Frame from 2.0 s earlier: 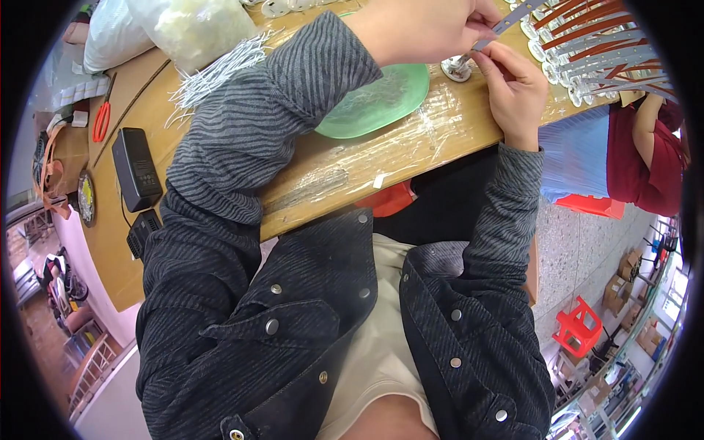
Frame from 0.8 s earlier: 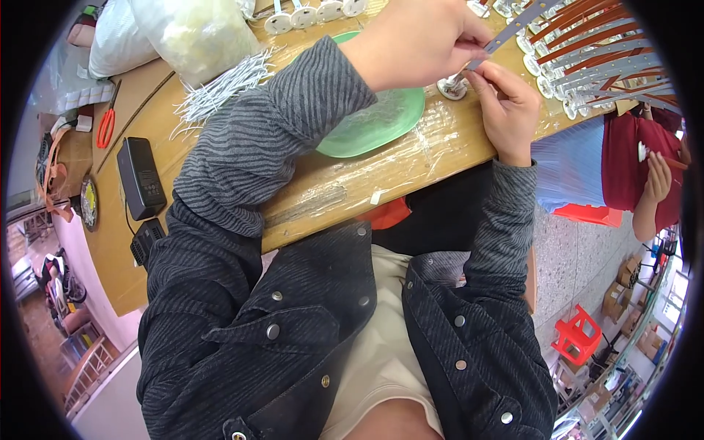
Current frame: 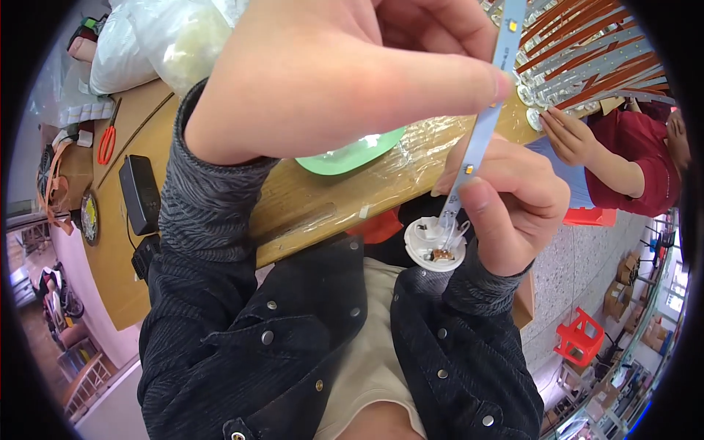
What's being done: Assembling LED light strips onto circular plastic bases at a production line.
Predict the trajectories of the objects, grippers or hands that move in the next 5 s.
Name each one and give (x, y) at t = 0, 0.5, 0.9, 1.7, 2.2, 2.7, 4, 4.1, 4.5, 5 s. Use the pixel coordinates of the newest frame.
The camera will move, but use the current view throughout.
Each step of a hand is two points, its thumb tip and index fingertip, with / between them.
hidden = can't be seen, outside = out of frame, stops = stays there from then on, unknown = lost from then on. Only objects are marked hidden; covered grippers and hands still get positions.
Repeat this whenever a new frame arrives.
LED strip with round white base: (476, 148) (468, 142) (477, 74) (454, 85) (454, 80) (456, 80) hidden hidden hidden hidden
left hand: (519, 90)/(509, 77) (517, 74)/(509, 62) (462, 95)/(463, 84) (482, 69)/(482, 57) (463, 59)/(466, 47) (465, 62)/(465, 52) (460, 97)/(504, 58) (455, 80)/(485, 43) (435, 69)/(528, 82) outside
right hand: (461, 180)/(452, 181) (454, 175)/(446, 175) (443, 108)/(448, 93) (447, 98)/(447, 84) stops

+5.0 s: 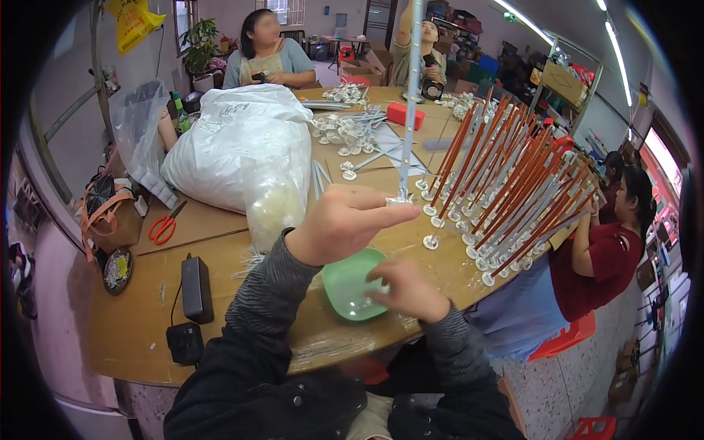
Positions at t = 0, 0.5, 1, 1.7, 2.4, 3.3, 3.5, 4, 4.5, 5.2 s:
LED strip with round white base: (409, 121) (404, 135) (404, 199) (409, 208) (413, 212) (412, 222) (406, 194) (414, 196) (416, 211) (430, 226)
left hand: (382, 216)/(414, 210) (384, 217)/(411, 208) (408, 218)/(417, 185) (405, 216)/(418, 200) (402, 209)/(418, 196) (409, 225)/(423, 205) (409, 230)/(418, 215) (407, 206)/(418, 187) (412, 203)/(415, 178) (429, 243)/(435, 207)
right hand: (375, 286)/(374, 273) (373, 303)/(369, 300) (377, 283)/(375, 276) (390, 289)/(388, 285) (387, 295)/(386, 290) (383, 298)/(383, 294) (378, 303)/(377, 298) (381, 288)/(378, 283) (383, 284)/(381, 286) (449, 243)/(448, 233)

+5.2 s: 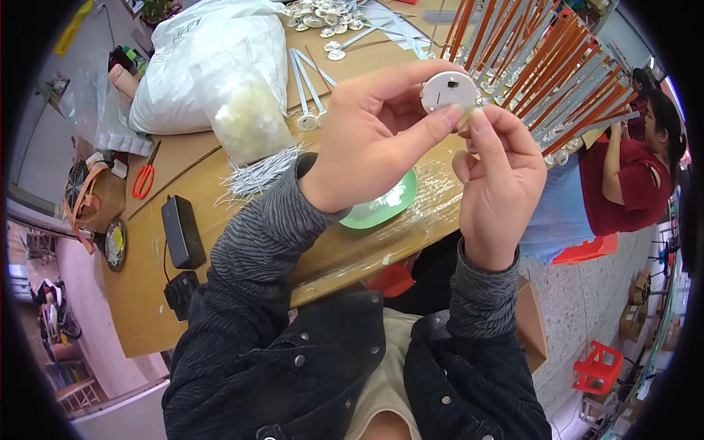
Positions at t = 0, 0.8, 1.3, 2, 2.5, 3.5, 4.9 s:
LED strip with round white base: (449, 92) (455, 116) (449, 133) (450, 132) (458, 121) (450, 121) (466, 130)
left hand: (451, 118)/(453, 65) (459, 140)/(466, 97) (458, 152)/(465, 120) (452, 151)/(461, 120) (460, 146)/(469, 102) (464, 143)/(469, 111) (446, 144)/(476, 111)
right hand: (480, 119)/(476, 105) (480, 125)/(479, 99) (477, 150)/(477, 120) (482, 150)/(481, 125) (489, 142)/(488, 132) (538, 139)/(508, 133) (468, 154)/(472, 159)

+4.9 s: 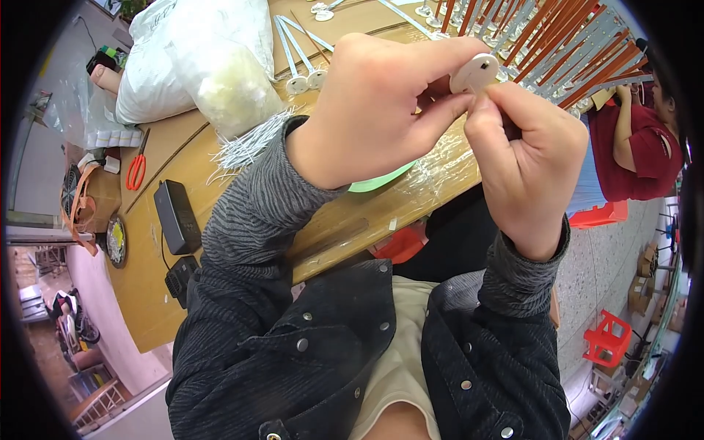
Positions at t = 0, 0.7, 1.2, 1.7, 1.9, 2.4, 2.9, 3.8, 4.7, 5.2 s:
LED strip with round white base: (474, 73) (477, 74) (485, 75) (485, 78) (486, 76) (489, 74) (491, 78) (505, 107) (470, 71) (475, 70)
left hand: (452, 90)/(484, 50) (445, 97)/(485, 62) (445, 99)/(487, 66) (444, 105)/(487, 71) (442, 103)/(482, 66) unknown
right hand: (479, 98)/(484, 105) (468, 97)/(477, 105) (471, 99)/(479, 110) (470, 104)/(476, 111) (468, 103)/(471, 107) (471, 99)/(472, 98) (466, 103)/(471, 102) (474, 124)/(512, 125) (516, 135)/(545, 111) (520, 150)/(551, 126)

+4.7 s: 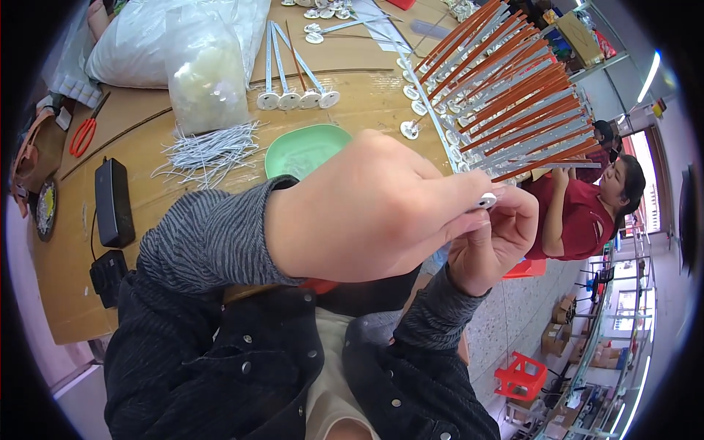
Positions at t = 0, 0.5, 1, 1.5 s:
LED strip with round white base: (449, 148) (456, 150) (398, 95) (338, 70)
left hand: (461, 227)/(491, 187) (464, 234)/(500, 200) (424, 207)/(453, 147) (419, 225)/(435, 192)
right hand: (468, 207)/(498, 192) (471, 221)/(501, 206) (427, 161)/(433, 149) (369, 91)/(367, 82)

